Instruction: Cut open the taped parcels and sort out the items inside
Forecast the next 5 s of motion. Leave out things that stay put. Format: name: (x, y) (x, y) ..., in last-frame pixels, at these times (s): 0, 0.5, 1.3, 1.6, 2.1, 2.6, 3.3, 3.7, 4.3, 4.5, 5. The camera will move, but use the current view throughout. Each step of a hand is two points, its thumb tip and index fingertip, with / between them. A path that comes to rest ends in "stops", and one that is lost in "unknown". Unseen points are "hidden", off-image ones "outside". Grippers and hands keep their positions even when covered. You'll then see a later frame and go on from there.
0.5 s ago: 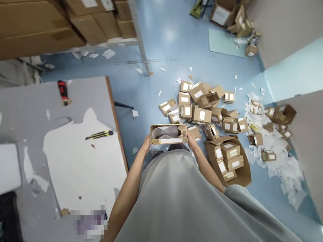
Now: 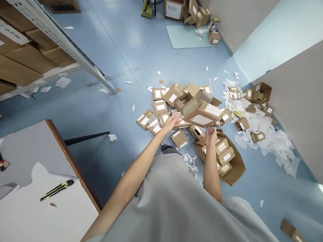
left hand: (179, 116)/(180, 116) (146, 137)/(144, 134) outside outside outside/(170, 238) outside/(203, 241) outside outside outside outside outside
right hand: (213, 126)/(207, 126) (164, 131)/(165, 132) (88, 224)/(96, 213) outside outside outside outside outside outside outside outside

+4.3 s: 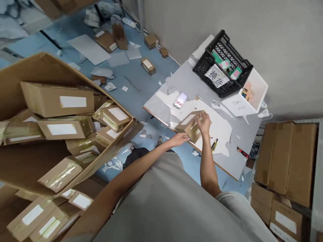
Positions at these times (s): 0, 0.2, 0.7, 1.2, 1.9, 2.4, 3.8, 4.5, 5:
small taped parcel with wide white label: outside outside outside outside (140, 104) (224, 132) (218, 121) stops
long taped cardboard parcel: (58, 99) (58, 99) (58, 99) (58, 99) (58, 99) (58, 99) (57, 100) (73, 103) (58, 117)
left hand: (192, 141)/(190, 138) (164, 134)/(164, 132) (18, 141)/outside (7, 124)/outside (144, 130)/(136, 117) (210, 153)/(221, 146) (39, 114)/(31, 112) (65, 107)/(41, 103) (19, 124)/(19, 116)
right hand: (197, 116)/(199, 113) (170, 117)/(170, 113) (78, 132)/(77, 129) (50, 149)/(50, 145) (154, 112)/(144, 110) (228, 147)/(220, 140) (36, 119)/(53, 114) (51, 108)/(70, 107) (28, 116)/(54, 105)

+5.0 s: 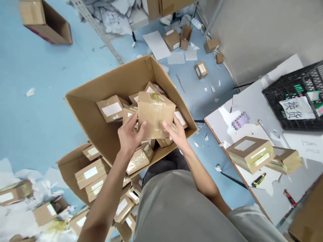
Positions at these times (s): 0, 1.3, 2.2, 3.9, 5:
taped parcel with narrow white labels: (251, 153) (251, 153) (251, 153) (251, 153) (252, 146)
long taped cardboard parcel: (155, 116) (308, 179) (284, 171) stops
small narrow taped parcel: (129, 116) (129, 116) (129, 116) (263, 178) (279, 182)
left hand: (146, 122)/(143, 113) (294, 186)/(304, 182) (155, 158)/(147, 150) (251, 196)/(286, 178) (252, 161)/(254, 141)
right hand: (163, 121)/(166, 110) (317, 204)/(315, 199) (181, 154)/(179, 147) unknown

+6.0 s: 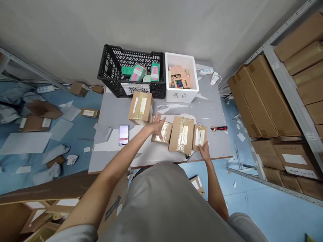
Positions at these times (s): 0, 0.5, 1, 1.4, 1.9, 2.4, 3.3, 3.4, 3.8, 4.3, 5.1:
small taped parcel with wide white label: (162, 132) (162, 138) (161, 107) stops
long taped cardboard parcel: (182, 135) (182, 135) (182, 135) (182, 131) (179, 111) (178, 115) (161, 144) (158, 149) (157, 150) (159, 150) (161, 149)
small narrow taped parcel: (200, 137) (200, 137) (200, 137) (200, 134) (194, 111) stops
left hand: (163, 141)/(165, 119) (158, 148)/(168, 128) (169, 133)/(169, 128) (177, 139)/(173, 133) (173, 128)/(170, 123) (172, 134)/(167, 125) (150, 160)/(150, 154) (141, 160)/(142, 153) (138, 155)/(138, 151) (138, 157)/(142, 151) (141, 153)/(144, 148)
right hand: (199, 143)/(207, 142) (198, 142)/(207, 141) (198, 142)/(205, 140) (199, 140)/(200, 137) (197, 117)/(201, 116) (185, 127)/(185, 126) (179, 134)/(178, 136) (178, 141)/(178, 143) (177, 146)/(177, 151) (178, 151)/(180, 146) (173, 143)/(175, 142)

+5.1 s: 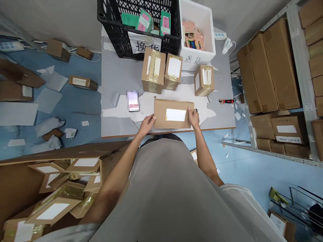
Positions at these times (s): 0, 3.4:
left hand: (155, 117)/(155, 114) (149, 83)/(133, 78)
right hand: (188, 107)/(187, 109) (198, 87)/(209, 84)

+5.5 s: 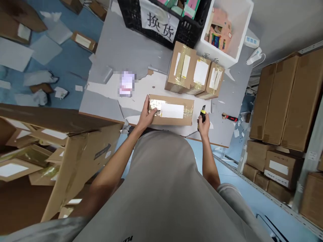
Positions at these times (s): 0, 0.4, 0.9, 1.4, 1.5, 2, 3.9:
yellow and black utility knife: (202, 115) (169, 107) (158, 112) (154, 112) (156, 112) (172, 111) (203, 125)
left hand: (158, 107)/(151, 95) (157, 112)/(156, 107) (157, 114)/(156, 104) (157, 114)/(156, 103) (157, 114)/(156, 103) (156, 113)/(156, 104) (140, 90)/(134, 80)
right hand: (200, 116)/(201, 111) (171, 108)/(168, 105) (164, 115)/(159, 106) (164, 111)/(157, 106) (164, 111)/(157, 107) (174, 113)/(169, 110) (200, 123)/(199, 122)

